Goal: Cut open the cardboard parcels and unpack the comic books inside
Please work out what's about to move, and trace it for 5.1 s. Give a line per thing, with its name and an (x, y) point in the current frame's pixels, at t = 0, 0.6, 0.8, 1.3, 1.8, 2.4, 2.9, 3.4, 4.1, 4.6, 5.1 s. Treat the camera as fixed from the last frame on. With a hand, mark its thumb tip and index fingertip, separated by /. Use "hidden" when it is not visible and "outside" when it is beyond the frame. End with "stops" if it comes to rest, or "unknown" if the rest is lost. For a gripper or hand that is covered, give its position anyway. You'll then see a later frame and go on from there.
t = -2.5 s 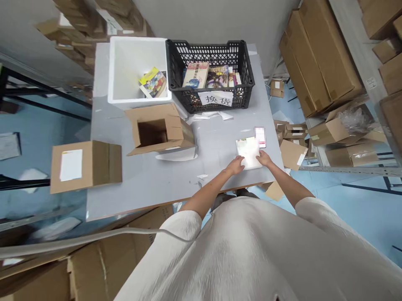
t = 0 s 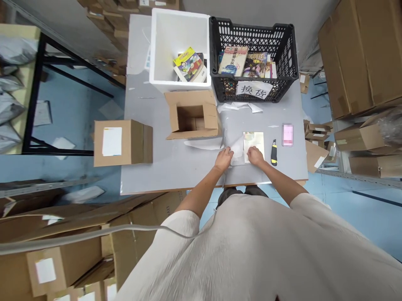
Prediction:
cream and pink comic book: (254, 147) (254, 147) (254, 147) (254, 147) (254, 147) (252, 146) (254, 143) (261, 141) (260, 139) (255, 138) (255, 138)
translucent white wrapping sheet: (239, 150) (254, 143) (253, 146) (254, 146) (254, 148) (252, 151) (256, 149) (242, 153) (251, 157) (252, 157) (252, 145)
left hand: (228, 159)/(233, 156) (227, 155)/(231, 151) (231, 152)/(235, 148) (229, 156)/(234, 153) (232, 155)/(235, 151) (238, 160)/(240, 153) (244, 161)/(241, 151) (231, 145)/(232, 142) (249, 164)/(249, 158) (246, 160)/(247, 158) (247, 151)/(249, 148)
right hand: (248, 153)/(247, 154) (270, 147)/(269, 149) (263, 152)/(264, 153) (273, 153)/(274, 152) (268, 147)/(266, 144) (257, 152)/(259, 149) (260, 146)/(264, 145) (267, 143)/(270, 142) (268, 141)/(268, 139) (264, 154)/(261, 153) (255, 141)/(254, 147)

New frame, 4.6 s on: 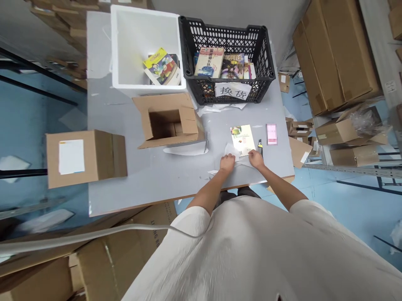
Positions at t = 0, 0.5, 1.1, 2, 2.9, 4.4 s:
translucent white wrapping sheet: (239, 159) (236, 147) (212, 118) (169, 116) (177, 118) (167, 124)
left hand: (233, 163)/(234, 160) (232, 154)/(234, 150) (207, 137)/(205, 121) (161, 135)/(164, 124) (171, 137)/(177, 123) (226, 142)/(234, 137)
right hand: (251, 155)/(247, 154) (238, 142)/(238, 149) (208, 128)/(207, 125) (177, 128)/(175, 129) (183, 136)/(175, 136) (241, 134)/(236, 130)

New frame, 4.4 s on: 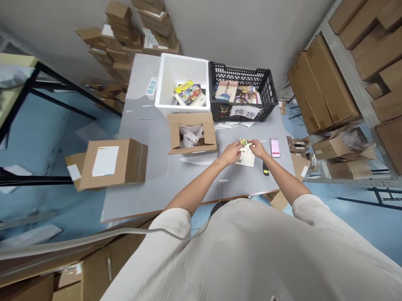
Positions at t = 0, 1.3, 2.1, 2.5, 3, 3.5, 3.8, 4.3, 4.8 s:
cream and pink comic book: (246, 152) (244, 153) (242, 156) (243, 156) (239, 160) (240, 162) (242, 163) (247, 154) (245, 147)
left hand: (238, 152)/(245, 148) (242, 173)/(242, 162) (236, 167)/(237, 162) (238, 168)/(237, 162) (241, 166)/(237, 162) (234, 166)/(232, 165) (235, 167)/(234, 165) (238, 157)/(238, 154) (243, 146)/(242, 151)
right hand: (250, 146)/(245, 143) (251, 157)/(252, 156) (248, 161)/(248, 159) (248, 162)/(248, 157) (249, 164)/(248, 162) (250, 164)/(249, 162) (251, 165)/(250, 163) (254, 156)/(256, 156) (245, 157)/(243, 155)

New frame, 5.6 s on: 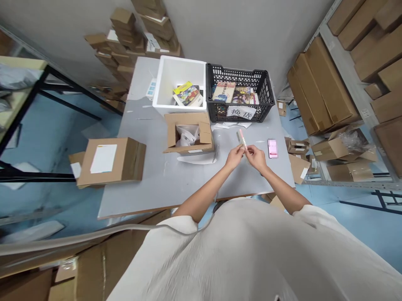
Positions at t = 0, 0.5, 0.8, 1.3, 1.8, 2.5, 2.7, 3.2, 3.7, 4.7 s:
cream and pink comic book: (242, 140) (234, 141) (231, 138) (220, 132) (204, 122) (187, 92) stops
translucent white wrapping sheet: (187, 135) (187, 135) (187, 135) (187, 135) (187, 135) (187, 135) (187, 135) (190, 137) (191, 133) (206, 128)
open cardboard box: (188, 135) (188, 135) (188, 135) (188, 135) (188, 135) (192, 138) (192, 137) (195, 138) (195, 136) (208, 130)
left hand: (246, 148)/(246, 147) (228, 137)/(227, 141) (229, 140)/(227, 139) (219, 153)/(215, 148) (190, 141)/(188, 137) (174, 123)/(172, 115) (175, 128)/(175, 122) (171, 148)/(175, 140) (175, 144)/(176, 141) (193, 146)/(195, 136)
right hand: (245, 151)/(244, 150) (247, 152)/(247, 150) (245, 150)/(247, 151) (237, 145)/(238, 145) (210, 135)/(215, 137) (192, 119)/(197, 117) (197, 122)/(202, 122) (216, 139)/(214, 135) (212, 144)/(213, 140) (223, 149)/(225, 138)

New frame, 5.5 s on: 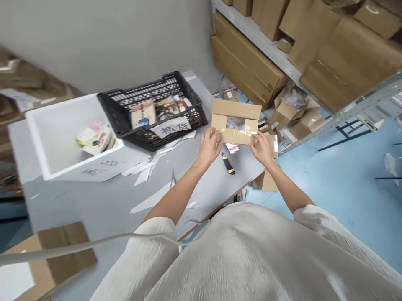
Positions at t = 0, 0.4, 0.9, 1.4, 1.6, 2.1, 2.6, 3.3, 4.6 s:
translucent white wrapping sheet: (236, 125) (271, 131) hidden hidden hidden hidden hidden hidden hidden
open cardboard box: (235, 124) (267, 135) (258, 135) hidden hidden hidden hidden hidden hidden
sealed cardboard parcel with white label: (44, 263) (44, 263) (44, 263) (44, 263) (44, 263) (44, 263) (44, 263) (55, 256) (101, 218)
left hand: (222, 141)/(221, 132) (252, 135)/(255, 124) (246, 143)/(250, 135) (227, 154)/(229, 145) (210, 163)/(211, 153) (164, 200)/(166, 187) (87, 259)/(88, 243) (59, 288)/(38, 285) (106, 244)/(82, 242)
right hand: (249, 144)/(251, 134) (274, 143)/(275, 136) (263, 147)/(261, 141) (242, 149)/(238, 144) (225, 154)/(220, 150) (180, 183)/(174, 180) (111, 235)/(105, 232) (77, 277)/(65, 273) (115, 239)/(116, 226)

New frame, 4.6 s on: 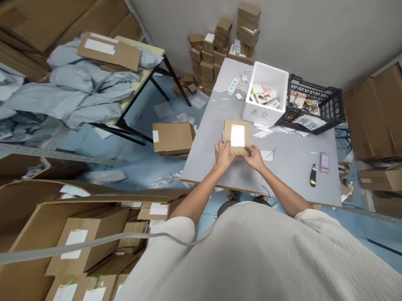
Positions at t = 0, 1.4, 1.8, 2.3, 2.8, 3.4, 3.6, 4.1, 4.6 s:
sealed cardboard parcel with white label: (237, 137) (288, 155) (289, 156) (288, 156) (287, 159) (288, 160) (289, 158) (288, 155) (282, 153)
left hand: (237, 154)/(231, 142) (287, 171)/(286, 160) (288, 172)/(290, 166) (284, 168)/(287, 163) (279, 161)/(279, 157) (281, 156)/(280, 146) (282, 151)/(280, 143) (279, 155)/(275, 151) (272, 155)/(270, 151)
right hand: (242, 155)/(244, 148) (298, 168)/(295, 164) (294, 154)/(292, 148) (294, 154)/(296, 149) (297, 162)/(301, 160) (304, 160)/(306, 159) (309, 157)/(310, 155) (306, 161)/(305, 162) (300, 158)/(298, 158)

